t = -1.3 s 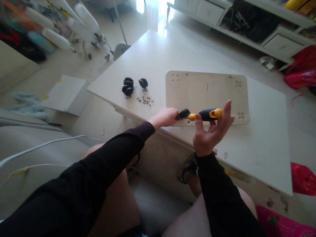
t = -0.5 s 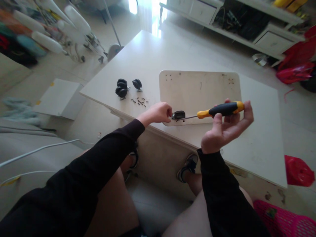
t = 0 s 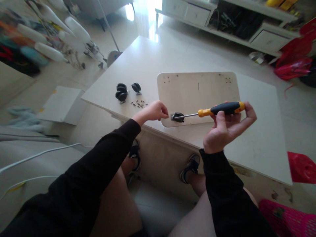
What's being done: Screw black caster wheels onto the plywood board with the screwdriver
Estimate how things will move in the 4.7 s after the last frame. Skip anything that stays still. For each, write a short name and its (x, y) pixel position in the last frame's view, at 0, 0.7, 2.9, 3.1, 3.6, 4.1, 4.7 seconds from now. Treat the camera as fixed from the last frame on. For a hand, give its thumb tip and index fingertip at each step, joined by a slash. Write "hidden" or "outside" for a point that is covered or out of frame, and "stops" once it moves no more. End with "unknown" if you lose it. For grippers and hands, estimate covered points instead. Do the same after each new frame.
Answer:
yellow and black screwdriver: (216, 111) (219, 114) (215, 125) (200, 120) (201, 115) (208, 112) (202, 112)
plywood board: (198, 97) (198, 97) (220, 104) (213, 105) stops
black caster wheel: (178, 117) (178, 117) (178, 117) (178, 117) (181, 116) (181, 113) (178, 110)
left hand: (166, 117)/(166, 118) (153, 108)/(154, 109) (181, 124)/(179, 108) (170, 120)/(170, 104) (178, 119)/(189, 110) (177, 119)/(188, 112) (171, 115)/(178, 106)
right hand: (215, 117)/(246, 105) (219, 117)/(246, 105) (211, 127)/(236, 115) (196, 124)/(218, 112) (196, 119)/(217, 105) (202, 115)/(226, 106) (198, 115)/(214, 106)

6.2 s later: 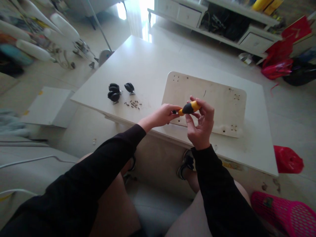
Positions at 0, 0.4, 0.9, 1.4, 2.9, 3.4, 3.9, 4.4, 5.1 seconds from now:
yellow and black screwdriver: (187, 109) (191, 111) (187, 106) (189, 108) (188, 107) (188, 105) (186, 105) (190, 105) (192, 105)
left hand: (179, 115)/(182, 115) (182, 113)/(180, 117) (183, 113)/(178, 115) (182, 114)/(178, 116) (181, 115)/(178, 117) (180, 114)/(178, 117) (180, 115)/(177, 115) (172, 122)/(171, 121) (172, 121)/(172, 119)
right hand: (185, 117)/(194, 102) (182, 112)/(202, 99) (181, 111)/(200, 98) (179, 112)/(196, 99) (182, 110)/(199, 100) (181, 110)/(198, 100) (181, 110)/(201, 98) (186, 109)/(201, 99) (190, 109)/(201, 97)

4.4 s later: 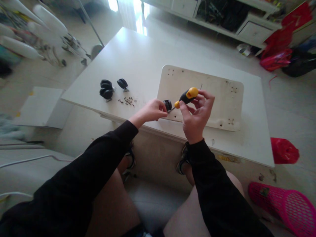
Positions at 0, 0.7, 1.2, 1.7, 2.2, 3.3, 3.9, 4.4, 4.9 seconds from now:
yellow and black screwdriver: (184, 99) (186, 100) (186, 101) (186, 100) (187, 103) (188, 101) (191, 107) (187, 99) (189, 105)
right hand: (180, 103)/(196, 93) (184, 103)/(195, 90) (189, 104)/(195, 91) (191, 104)/(199, 90) (188, 105)/(193, 90) (184, 104)/(198, 95) (180, 100)/(198, 102) (186, 105)/(202, 97) (181, 101)/(201, 97)

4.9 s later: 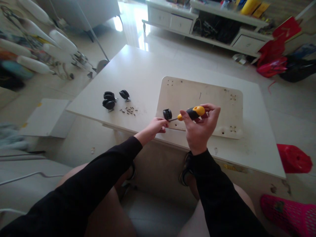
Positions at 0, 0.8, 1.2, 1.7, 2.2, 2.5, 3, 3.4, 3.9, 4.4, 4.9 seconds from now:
yellow and black screwdriver: (189, 115) (190, 112) (196, 110) (197, 111) (198, 112) (198, 112) (199, 113) (198, 113) (197, 114) stops
left hand: (168, 124)/(169, 124) (167, 124)/(169, 124) (165, 124)/(168, 123) (168, 124)/(171, 122) (166, 123)/(167, 125) (167, 123)/(168, 124) (169, 122)/(167, 125) (168, 122)/(166, 126) (168, 122)/(166, 125) (170, 125)/(167, 128) (139, 106)/(139, 107)
right hand: (181, 111)/(200, 107) (182, 112)/(197, 106) (191, 114)/(211, 105) (192, 115)/(210, 106) (193, 116)/(211, 108) (193, 116)/(210, 108) (193, 117)/(209, 109) (193, 117)/(208, 109) (192, 117)/(207, 109) (189, 116)/(203, 108) (190, 115)/(204, 108)

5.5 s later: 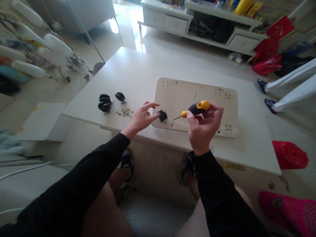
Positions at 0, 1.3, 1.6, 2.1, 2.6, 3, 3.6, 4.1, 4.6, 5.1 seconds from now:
yellow and black screwdriver: (194, 110) (185, 109) (185, 109) (183, 107) (186, 107) (188, 107) (186, 109) (186, 108) (186, 110) (188, 107)
left hand: (158, 114)/(159, 107) (160, 122)/(161, 116) stops
right hand: (188, 113)/(203, 106) (178, 111)/(190, 105) (177, 111)/(190, 105) (181, 113)/(188, 97) (187, 109)/(188, 97) (189, 107)/(192, 100) (186, 109)/(189, 101) (186, 110)/(187, 100) (186, 108)/(188, 101) (189, 110)/(192, 101)

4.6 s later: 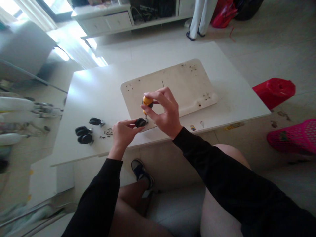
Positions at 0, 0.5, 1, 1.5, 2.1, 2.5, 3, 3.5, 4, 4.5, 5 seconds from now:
yellow and black screwdriver: (147, 105) (146, 103) (147, 103) (145, 104) (140, 107) (138, 109) (136, 106) (139, 106) (142, 106) (155, 95) (154, 98)
right hand: (146, 104)/(144, 96) (150, 104)/(146, 95) (146, 104)/(144, 96) (146, 105)/(142, 95) (143, 107)/(132, 99) (137, 108)/(127, 100) (141, 106)/(126, 97) (140, 107)/(128, 96) (140, 107)/(130, 94) (158, 93)/(158, 77) (152, 96)/(152, 84)

